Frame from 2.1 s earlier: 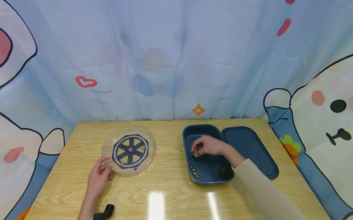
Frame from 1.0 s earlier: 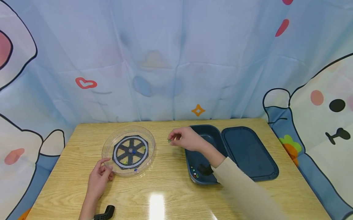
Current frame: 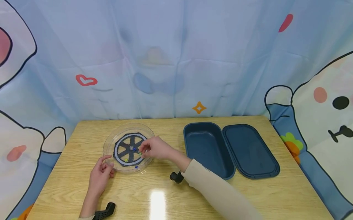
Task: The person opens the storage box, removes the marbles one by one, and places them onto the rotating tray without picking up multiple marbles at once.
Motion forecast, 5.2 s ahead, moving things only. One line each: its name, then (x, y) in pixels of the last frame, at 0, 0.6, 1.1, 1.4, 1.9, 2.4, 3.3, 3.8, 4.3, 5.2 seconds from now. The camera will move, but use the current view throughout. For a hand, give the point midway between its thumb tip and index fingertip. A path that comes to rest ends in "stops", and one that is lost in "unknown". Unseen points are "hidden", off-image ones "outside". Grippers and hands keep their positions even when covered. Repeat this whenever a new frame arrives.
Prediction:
green glass marble: (140, 153) (135, 159) hidden hidden hidden (131, 156) stops
amber glass marble: (193, 164) (193, 164) (193, 164) (193, 164) (193, 164) (193, 164) (194, 163) (194, 162) (193, 154) (174, 139)
right hand: (152, 153) (148, 157) (159, 148) (176, 141) (199, 147) (204, 161) (203, 162) (203, 160) (202, 153) (184, 139)

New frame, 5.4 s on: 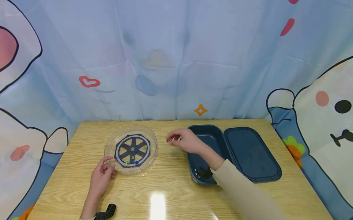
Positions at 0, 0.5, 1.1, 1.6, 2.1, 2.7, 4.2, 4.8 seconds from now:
amber glass marble: (168, 141) (145, 149) (136, 155) hidden hidden hidden hidden hidden
teal glass marble: (195, 170) (195, 170) (195, 170) (195, 170) (195, 170) (195, 170) (197, 161) (190, 146)
right hand: (177, 141) (156, 149) (148, 155) (150, 151) (172, 140) (200, 149) (205, 160) (199, 146)

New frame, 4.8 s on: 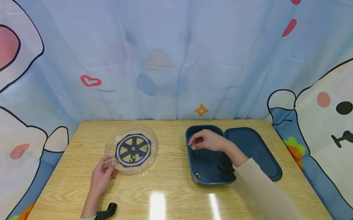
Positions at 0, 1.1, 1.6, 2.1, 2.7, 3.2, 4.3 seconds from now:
teal glass marble: (191, 146) (151, 145) (141, 147) hidden hidden hidden hidden
right hand: (200, 146) (162, 144) (152, 146) (156, 143) (188, 142) (206, 160) (209, 175)

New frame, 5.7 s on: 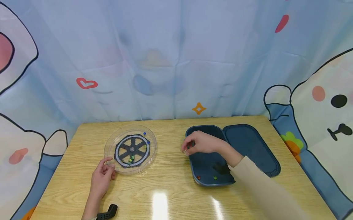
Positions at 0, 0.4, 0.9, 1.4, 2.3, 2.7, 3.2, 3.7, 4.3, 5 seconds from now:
clear whitish glass marble: (184, 151) (161, 150) (143, 154) (134, 153) hidden hidden hidden hidden hidden hidden
right hand: (193, 152) (172, 150) (155, 154) (145, 152) (164, 141) (188, 143) (215, 159) (227, 169) (231, 170) (223, 168)

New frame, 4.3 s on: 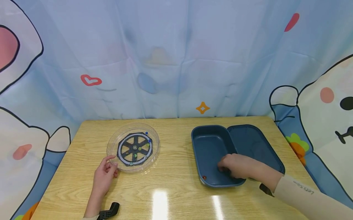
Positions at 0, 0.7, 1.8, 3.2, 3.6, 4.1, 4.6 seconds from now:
yellow-green glass marble: hidden hidden (217, 161) (150, 150) (144, 150) (142, 149) hidden
right hand: (234, 171) (227, 168) (225, 160) (163, 151) (155, 150) (153, 149) (160, 144)

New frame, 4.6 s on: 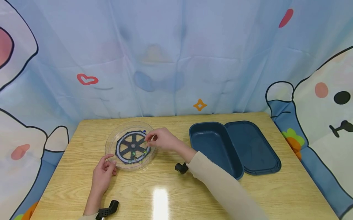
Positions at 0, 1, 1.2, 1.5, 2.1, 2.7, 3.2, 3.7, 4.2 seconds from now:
red glass marble: (203, 174) (203, 174) (203, 174) (203, 174) (198, 164) (196, 158) (197, 155) (196, 149) (186, 140)
right hand: (158, 142) (206, 149) (212, 160) (216, 169) (208, 163) (206, 157) (206, 155) (205, 149) (195, 140)

